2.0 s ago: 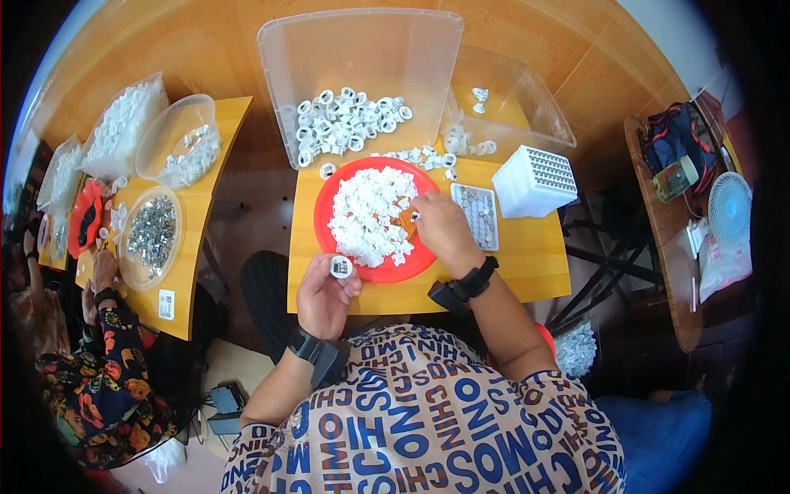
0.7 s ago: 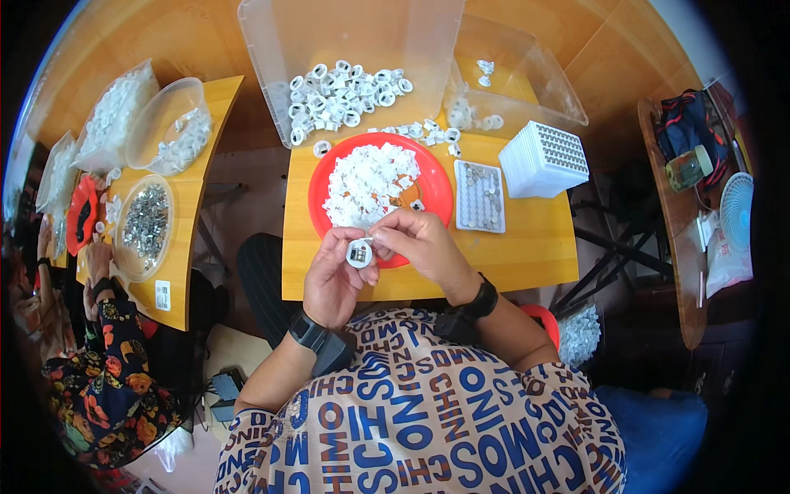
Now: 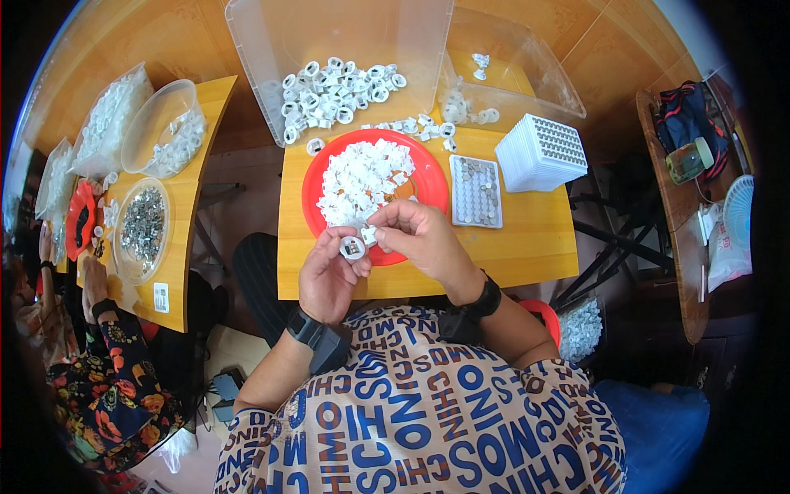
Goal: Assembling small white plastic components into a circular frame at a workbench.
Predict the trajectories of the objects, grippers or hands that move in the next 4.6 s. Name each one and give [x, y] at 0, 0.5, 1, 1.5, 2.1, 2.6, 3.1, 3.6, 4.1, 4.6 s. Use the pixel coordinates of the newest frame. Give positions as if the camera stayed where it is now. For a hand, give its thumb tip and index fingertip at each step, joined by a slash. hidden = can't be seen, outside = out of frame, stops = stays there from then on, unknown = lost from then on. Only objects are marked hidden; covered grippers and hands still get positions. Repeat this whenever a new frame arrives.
small white plastic cover: [369, 235] [364, 237] [361, 242] [361, 242] [361, 245] stops
left hand: [332, 237]/[350, 232] [341, 241]/[354, 235] [341, 243]/[357, 236] [341, 241]/[358, 231] [342, 240]/[359, 233] [347, 238]/[360, 233] stops
right hand: [378, 235]/[371, 224] [373, 236]/[371, 231] [372, 238]/[370, 236] [375, 237]/[369, 234] [373, 242]/[371, 240] stops

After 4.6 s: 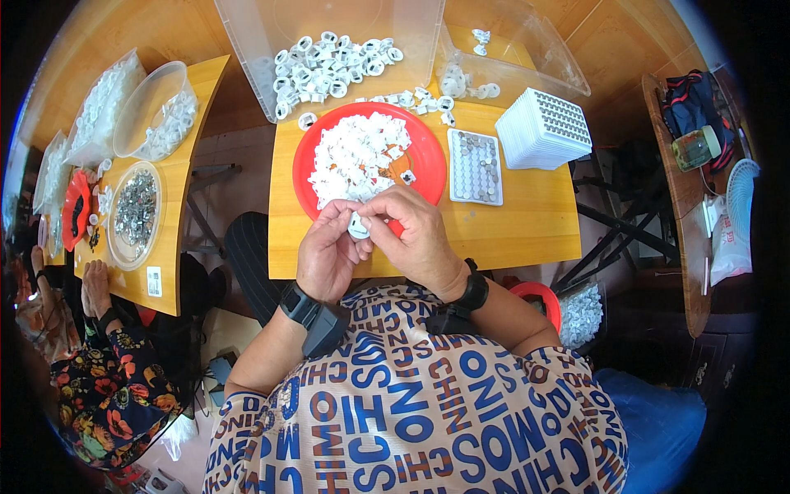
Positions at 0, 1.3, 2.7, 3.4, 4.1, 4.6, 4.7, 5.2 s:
white circular plastic frame: [359, 227] [358, 227] [364, 214] [360, 209] [417, 109] [394, 130] [375, 147] [379, 171]
left hand: [339, 208]/[356, 208] [341, 209]/[355, 208] [353, 217]/[361, 215] [351, 218]/[357, 203] [344, 218]/[342, 179] [335, 179]/[347, 155] [343, 164]/[354, 136] [368, 188]/[373, 168]
right hand: [370, 219]/[370, 213] [371, 223]/[371, 217] [372, 220]/[379, 216] [364, 218]/[366, 207] [426, 99]/[429, 106] [408, 117]/[408, 119] [393, 141]/[395, 140] [386, 158]/[396, 158]

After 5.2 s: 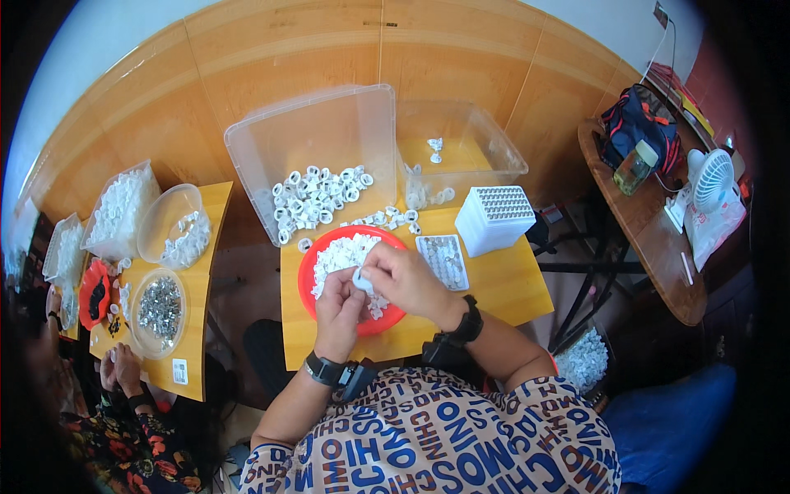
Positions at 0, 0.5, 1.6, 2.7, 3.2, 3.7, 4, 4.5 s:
white circular plastic frame: [363, 279] [433, 142] stops
white circular plastic frame: [415, 228] [415, 228] [415, 228] [415, 228] [415, 228] [416, 226] [375, 239] [354, 296]
left hand: [357, 293]/[359, 277] [327, 305]/[333, 293] [333, 306]/[341, 296] [331, 304]/[338, 297] [332, 310]/[340, 303] [333, 310]/[342, 303] [328, 291]/[341, 285] [346, 291]/[363, 285]
right hand: [366, 270]/[374, 268] [426, 156]/[425, 159] [400, 252]/[400, 252] [377, 246]/[380, 241] [354, 275]/[352, 269] [419, 223]/[422, 224] [388, 243]/[388, 238] [376, 302]/[368, 290]

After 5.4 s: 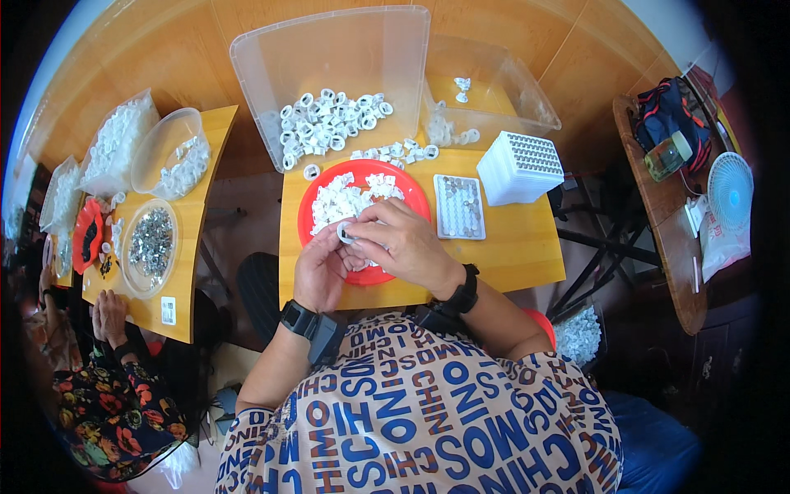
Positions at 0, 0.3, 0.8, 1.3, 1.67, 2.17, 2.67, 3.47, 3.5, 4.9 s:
white circular plastic frame: [347, 231] [341, 232] [317, 235] [343, 242] [361, 249] [367, 252] [373, 257] [355, 253] [355, 254] [369, 257]
left hand: [334, 230]/[353, 221] [324, 230]/[346, 222] [302, 233]/[324, 227] [325, 238]/[345, 233] [342, 243]/[366, 237] [352, 247]/[372, 241] [361, 251]/[375, 245] [339, 248]/[358, 243] [338, 248]/[358, 243] [353, 251]/[370, 246]
right hand: [364, 245]/[357, 232] [359, 247]/[352, 234] [396, 253]/[395, 247] [481, 227]/[484, 226] [474, 220]/[478, 221] [385, 257]/[386, 254] [388, 258]/[394, 261] [481, 224]/[481, 221] [488, 223]/[489, 220] [387, 260]/[388, 255]

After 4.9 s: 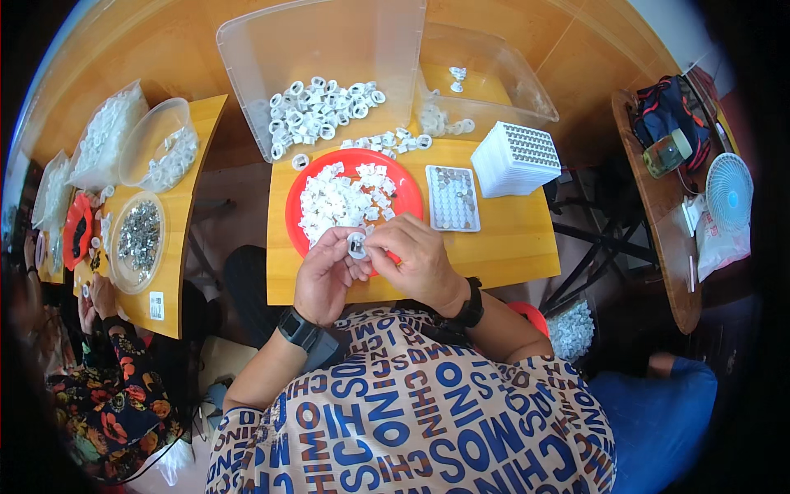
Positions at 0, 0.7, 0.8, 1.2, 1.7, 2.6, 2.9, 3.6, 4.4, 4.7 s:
right hand: [376, 248]/[376, 243] [372, 252]/[372, 250] [371, 254]/[373, 251] [369, 250]/[373, 244] [360, 243]/[366, 244] [360, 245]/[365, 250] [359, 245]/[363, 251] [357, 247]/[367, 251] [360, 236]/[357, 234] [360, 235]/[358, 235]

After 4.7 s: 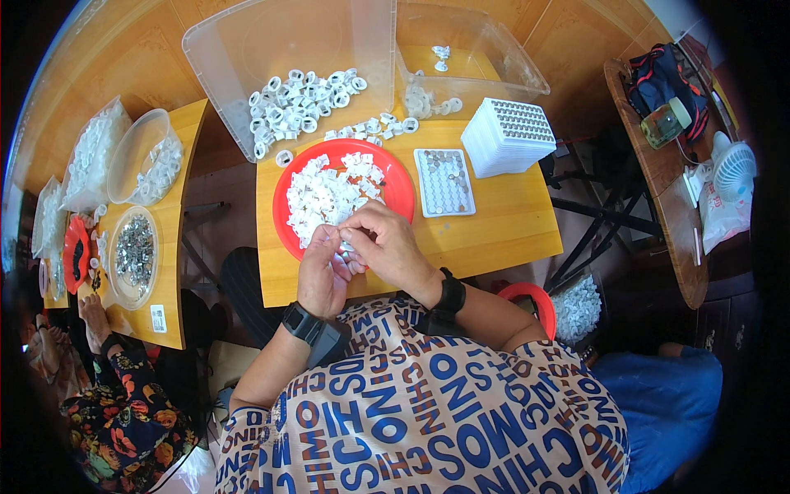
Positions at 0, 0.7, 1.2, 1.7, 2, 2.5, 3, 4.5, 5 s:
white circular plastic frame: [346, 243] [318, 237] [292, 235] [315, 239] [338, 245] [340, 245] [339, 243] [348, 253] [350, 253]
small white plastic cover: hidden hidden hidden hidden [360, 214] [350, 230] [340, 233] [346, 246] [352, 242]
left hand: [330, 229]/[340, 235] [300, 226]/[312, 227] [274, 229]/[287, 229] [293, 231]/[310, 232] [317, 232]/[336, 235] [321, 233]/[340, 233] [319, 232]/[340, 230] [329, 235]/[349, 235] [332, 233]/[353, 234]
right hand: [350, 233]/[349, 232] [332, 257]/[320, 233] [377, 219]/[375, 211] [369, 210]/[371, 207] [364, 208]/[357, 210] [359, 225]/[355, 226] [348, 231]/[347, 234] [356, 241]/[353, 240] [356, 238]/[352, 233]

